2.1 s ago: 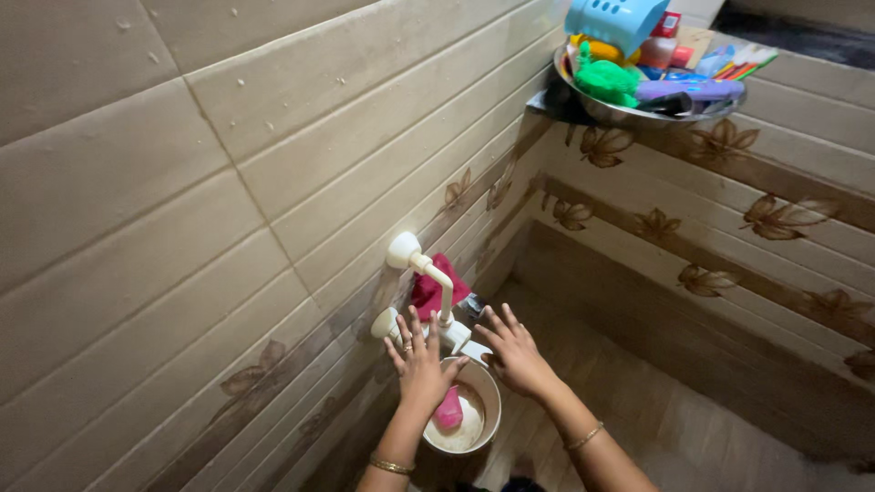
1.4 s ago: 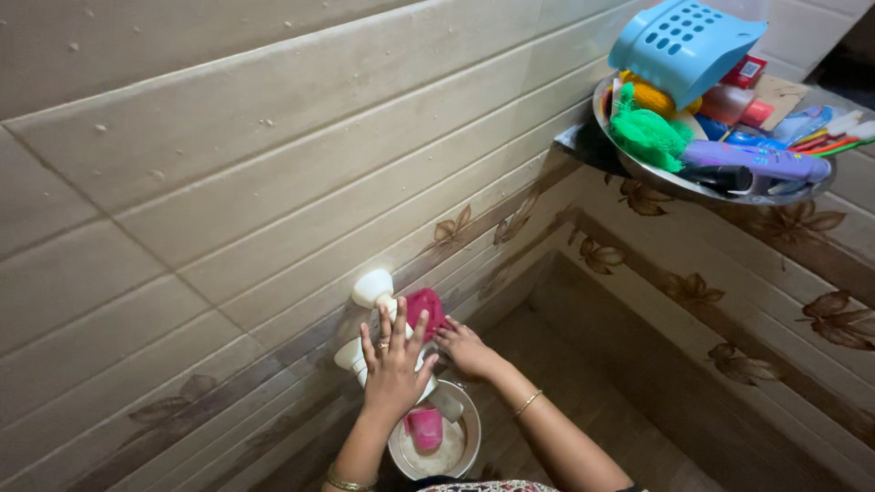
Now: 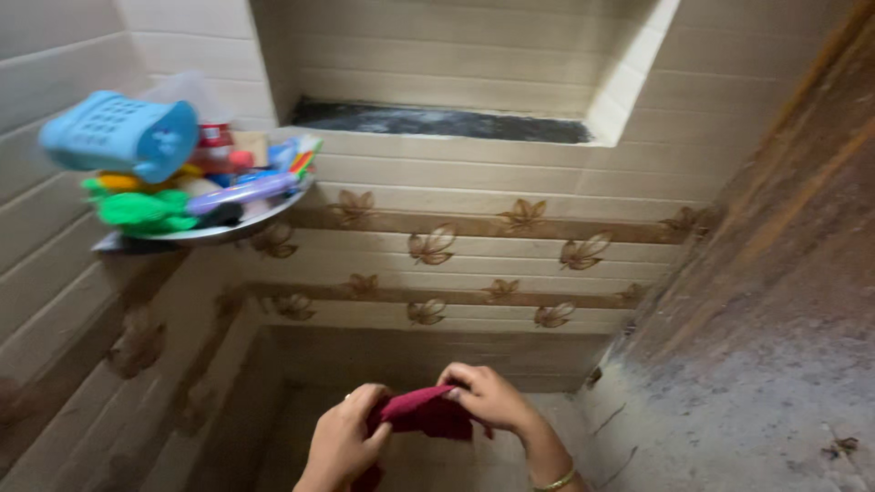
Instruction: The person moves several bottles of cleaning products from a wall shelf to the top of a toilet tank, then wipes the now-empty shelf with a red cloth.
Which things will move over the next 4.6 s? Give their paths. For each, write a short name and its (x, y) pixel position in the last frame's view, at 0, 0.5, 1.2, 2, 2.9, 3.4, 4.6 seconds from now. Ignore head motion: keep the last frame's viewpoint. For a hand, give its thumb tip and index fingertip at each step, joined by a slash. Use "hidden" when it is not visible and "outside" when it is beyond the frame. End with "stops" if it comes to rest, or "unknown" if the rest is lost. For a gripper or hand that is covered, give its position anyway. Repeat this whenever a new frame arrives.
red cloth: (425, 413) (529, 363) (574, 269) (574, 161) (497, 165) (441, 170) (318, 168)
left hand: (388, 424)/(388, 393) (503, 329)/(503, 320) (556, 242)/(551, 236) (615, 159)/(601, 132) (527, 156)/(533, 148) (456, 168)/(456, 149) (327, 154)/(298, 135)
right hand: (457, 396)/(449, 392) (566, 347)/(569, 343) (639, 256)/(636, 257) (602, 149)/(607, 134) (533, 138)/(534, 126) (459, 162)/(458, 150) (324, 156)/(325, 133)

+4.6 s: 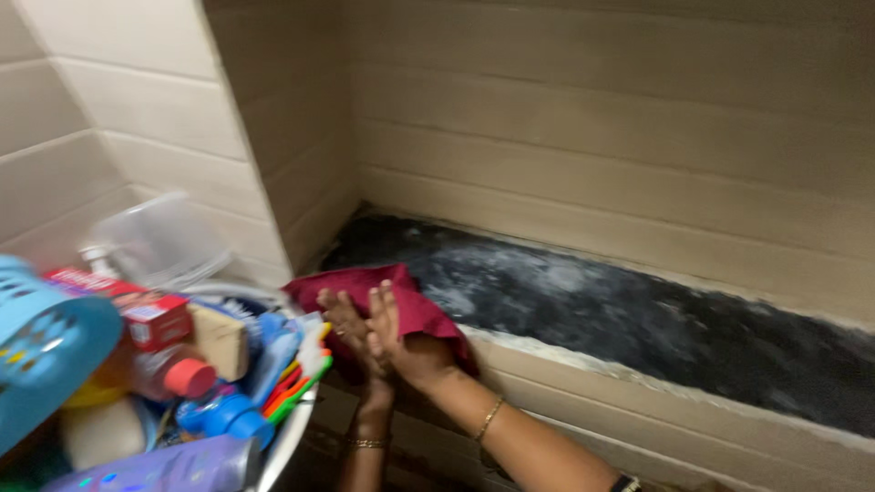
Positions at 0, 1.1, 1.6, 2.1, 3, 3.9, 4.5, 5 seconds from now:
red cloth: (376, 312) (578, 332) (713, 381) (811, 370) (804, 318) (765, 328) (682, 310) (599, 302)
left hand: (378, 331)/(340, 293) (593, 351)/(558, 299) (773, 401)/(757, 344) outside/(823, 317) (865, 337)/(827, 282) (814, 364)/(785, 302) (721, 341)/(700, 289) (633, 325)/(616, 277)
right hand: (375, 329)/(381, 291) (592, 349)/(592, 314) (737, 389)/(738, 352) (852, 388)/(839, 334) (830, 323)/(845, 284) (785, 347)/(795, 296) (702, 332)/(703, 280) (618, 319)/(619, 269)

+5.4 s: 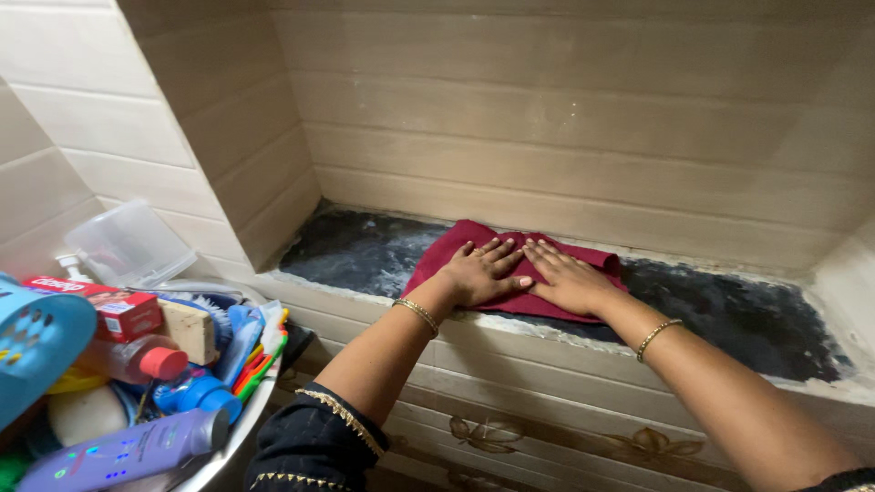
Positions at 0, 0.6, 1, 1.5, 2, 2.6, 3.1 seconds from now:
red cloth: (510, 272) (441, 253) (411, 248) (375, 237) (374, 236) (376, 244) (363, 252)
left hand: (528, 287)/(519, 248) (447, 266)/(456, 240) (419, 254)/(417, 225) (384, 240)/(377, 214) (391, 234)/(372, 213) (384, 228)/(357, 214) (369, 237)/(333, 229)
right hand: (530, 287)/(530, 244) (457, 267)/(463, 229) (424, 260)/(430, 223) (387, 247)/(394, 213) (388, 239)/(391, 213) (385, 238)/(376, 224) (372, 246)/(370, 225)

